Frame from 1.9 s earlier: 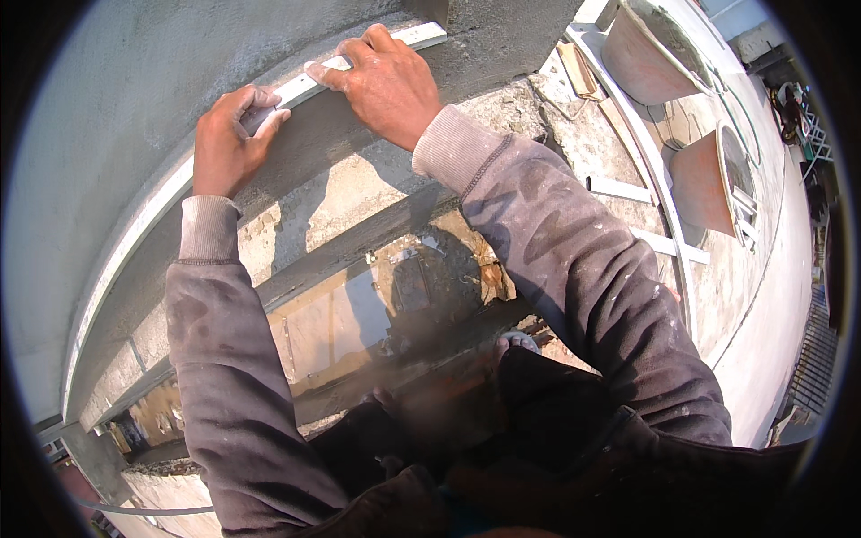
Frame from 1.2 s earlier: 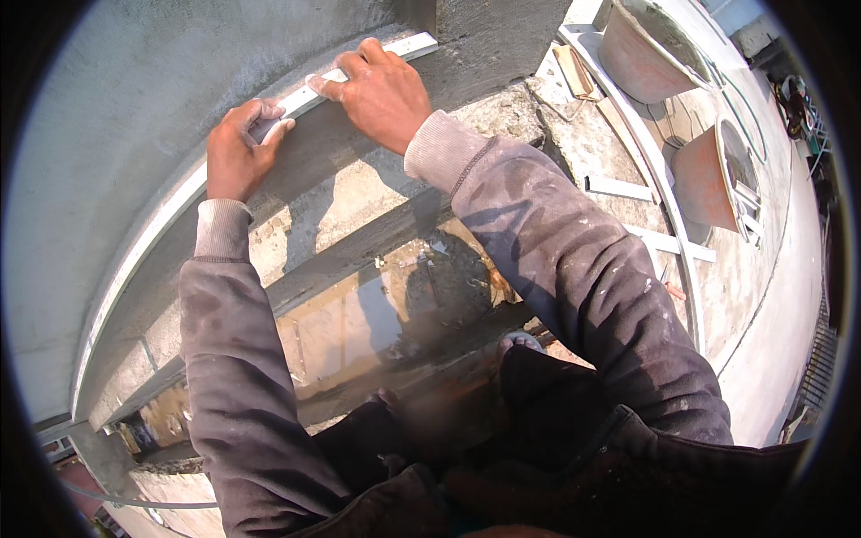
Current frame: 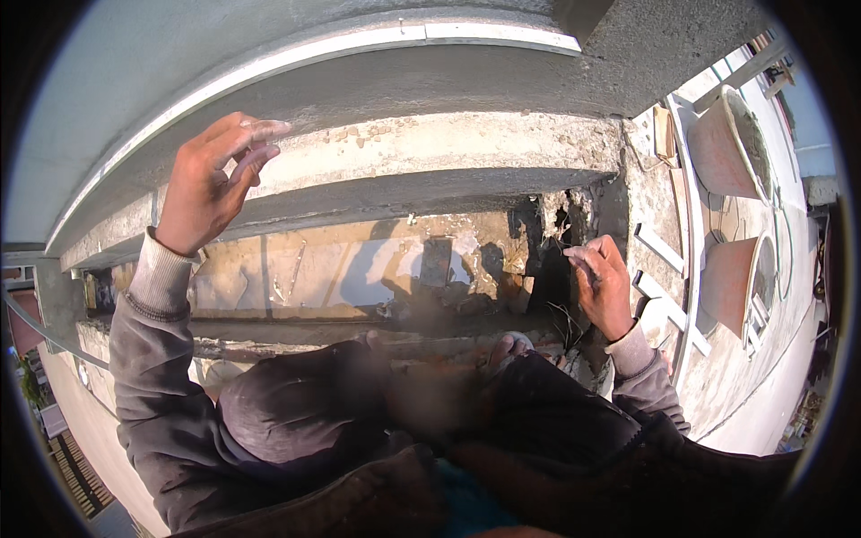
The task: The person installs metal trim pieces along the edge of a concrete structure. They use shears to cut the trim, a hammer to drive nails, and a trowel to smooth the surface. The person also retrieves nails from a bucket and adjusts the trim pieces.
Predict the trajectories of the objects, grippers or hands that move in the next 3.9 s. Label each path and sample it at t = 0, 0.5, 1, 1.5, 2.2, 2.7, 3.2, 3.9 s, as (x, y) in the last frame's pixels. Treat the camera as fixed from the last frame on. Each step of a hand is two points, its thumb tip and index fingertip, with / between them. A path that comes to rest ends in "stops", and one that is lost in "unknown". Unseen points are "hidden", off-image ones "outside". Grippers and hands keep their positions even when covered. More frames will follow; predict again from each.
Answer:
white plastic bucket: hidden (203, 429) (221, 424) (249, 437) stops
black plastic bag of nails: hidden (186, 437) (186, 437) (238, 426) (247, 457) (244, 441) (234, 441) (209, 424)
left hand: (273, 154)/(289, 134) (292, 404)/(292, 400) (271, 450)/(259, 436) (262, 428)/(256, 423) (278, 466)/(258, 461) (247, 448)/(247, 436) (204, 451)/(216, 443) (243, 421)/(233, 425)
right hand: (577, 267)/(573, 253) (502, 292)/(484, 287) (473, 299)/(460, 293) (457, 294)/(446, 291) (470, 289)/(456, 284) (457, 289)/(446, 284) (396, 269)/(376, 264) (226, 390)/(218, 382)

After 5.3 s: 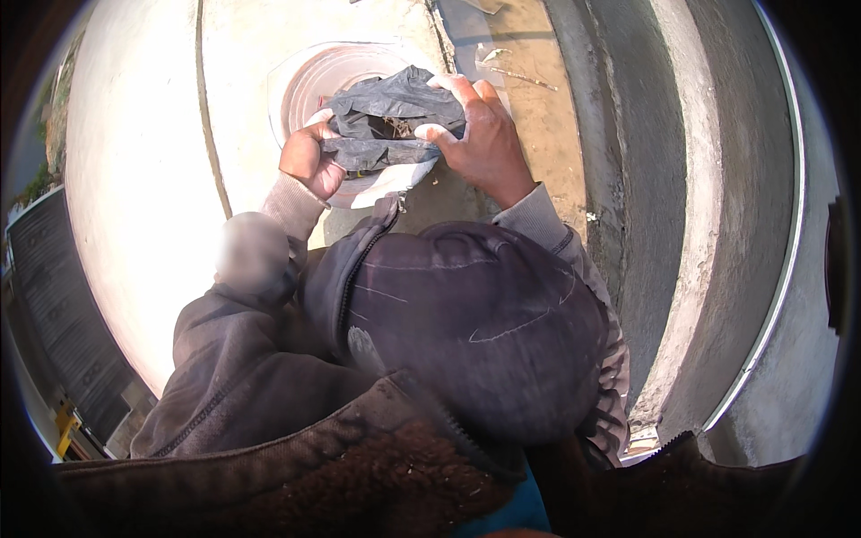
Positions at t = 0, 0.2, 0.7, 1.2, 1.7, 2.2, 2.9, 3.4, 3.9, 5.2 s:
black plastic bag of nails: (387, 121) (383, 135) (395, 131) (406, 125) (379, 122) (376, 133) (361, 152) (388, 155) (382, 111) (364, 104)
left hand: (333, 130)/(348, 103) (339, 128)/(355, 112) (340, 103)/(356, 96) (333, 78)/(391, 75) (348, 91)/(378, 89) (338, 95)/(365, 98) (324, 105)/(347, 107) (367, 108)/(383, 112) (338, 126)/(348, 112) (313, 134)/(334, 113)
right hand: (425, 132)/(439, 79) (427, 136)/(428, 94) (458, 81)/(441, 85) (461, 67)/(426, 67) (412, 113)/(394, 111) (386, 128)/(378, 118) (370, 133)/(363, 123) (400, 136)/(393, 133) (564, 82)/(573, 74) (373, 133)/(381, 126)

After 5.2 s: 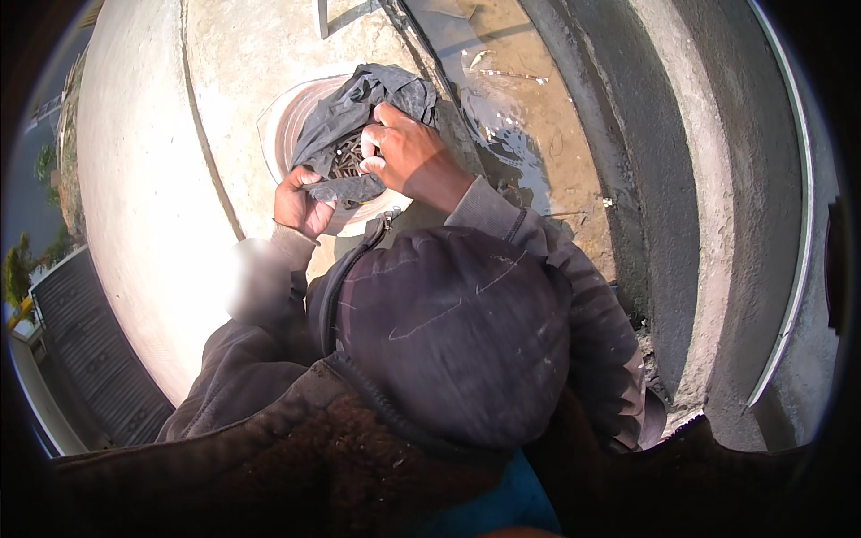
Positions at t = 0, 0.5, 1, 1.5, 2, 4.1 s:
black plastic bag of nails: (352, 134) (337, 133) (359, 145) (354, 132) (342, 115) (322, 100)
steel nail: hidden hidden (403, 91) (493, 83) (538, 96) (453, 69)
left hand: (311, 171)/(328, 148) (292, 161)/(334, 137) (341, 194)/(335, 152) (341, 125)/(330, 121) (342, 129)/(314, 133) (390, 133)/(402, 112)
right hand: (365, 161)/(371, 152) (359, 157)/(361, 145) (403, 108)/(409, 98) (483, 98)/(490, 98) (527, 111)/(534, 112) (456, 92)/(459, 67)

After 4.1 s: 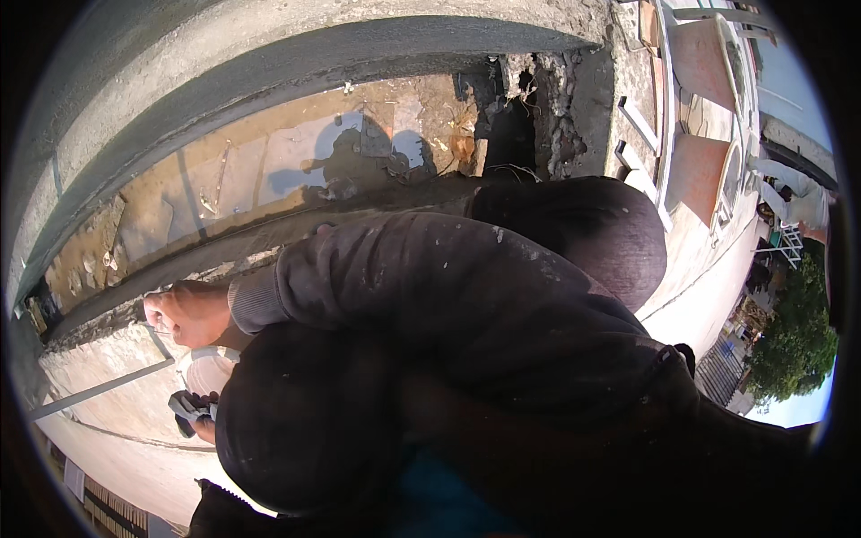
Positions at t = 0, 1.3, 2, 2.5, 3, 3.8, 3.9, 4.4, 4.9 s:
black plastic bag of nails: (191, 409) (538, 14) (693, 105) stops
claw hammer with orange and black handle: hidden hidden hidden (531, 309) (501, 321) (639, 190) (653, 168) (734, 9) outside
steel nail: (163, 331) outside outside hidden hidden outside stops
left hand: (212, 367)/(206, 342) outside unknown
right hand: (178, 328)/(162, 322) (583, 28)/outside (695, 135)/(713, 143) (598, 288)/(611, 287) (473, 273)/(490, 261) (601, 227)/(604, 216) (609, 206)/(607, 194) (706, 42)/(736, 18) outside

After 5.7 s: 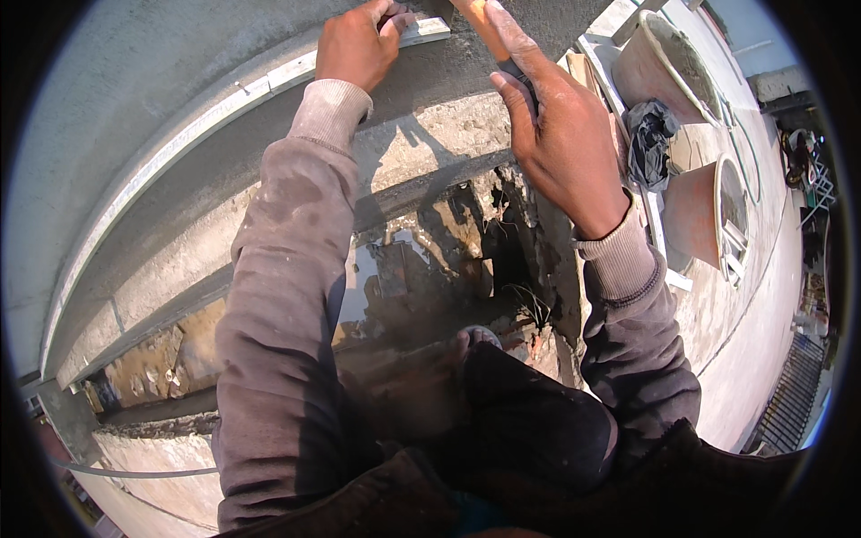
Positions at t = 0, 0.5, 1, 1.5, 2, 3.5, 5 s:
claw hammer with orange and black handle: (482, 22) (477, 23) (475, 24) (500, 24) (468, 31) (481, 49) (482, 296)
left hand: (400, 18)/(397, 13) (398, 24)/(393, 22) (399, 27)/(392, 23) (398, 27)/(391, 24) (398, 28)/(393, 28) (388, 28)/(391, 23) (255, 234)/(252, 169)
right hand: (509, 87)/(511, 52) (503, 81)/(504, 54) (499, 92)/(490, 27) (508, 87)/(502, 16) (502, 94)/(492, 23) (510, 124)/(512, 50) (486, 312)/(499, 307)

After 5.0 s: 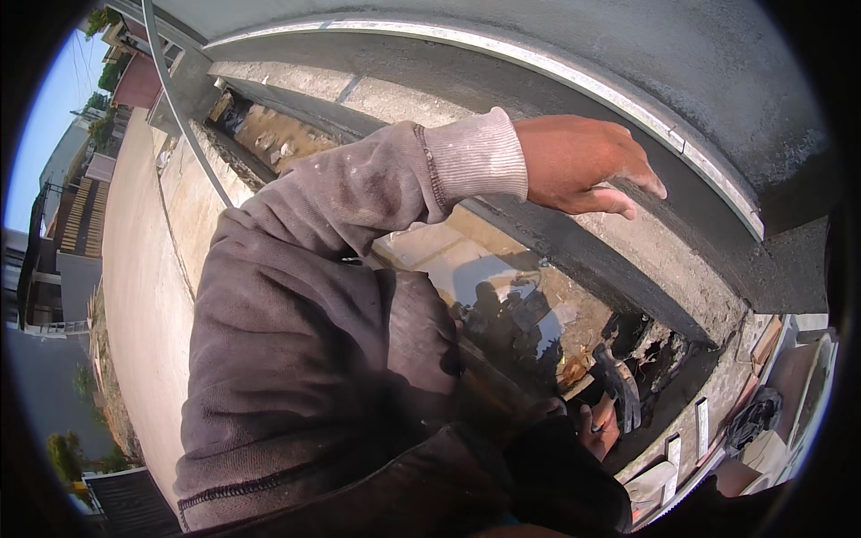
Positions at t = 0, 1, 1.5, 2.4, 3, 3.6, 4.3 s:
claw hammer with orange and black handle: (612, 393) (611, 378) (614, 365) (698, 349) (774, 229) (753, 193) (775, 239)
steel nail: hidden hidden (354, 214) (698, 150) (705, 150) stops
left hand: (626, 216)/(661, 188) (307, 316)/(304, 319) (349, 213)/(343, 188) (703, 141)/(703, 131) (705, 143)/(705, 137) (698, 147)/(701, 143) (694, 146)/(704, 106)
right hand: (588, 405)/(591, 412) (594, 396)/(607, 402) (604, 384)/(613, 379) (669, 386)/(686, 374) (759, 273)/(778, 247) (741, 256)/(764, 216) (760, 280)/(785, 254)

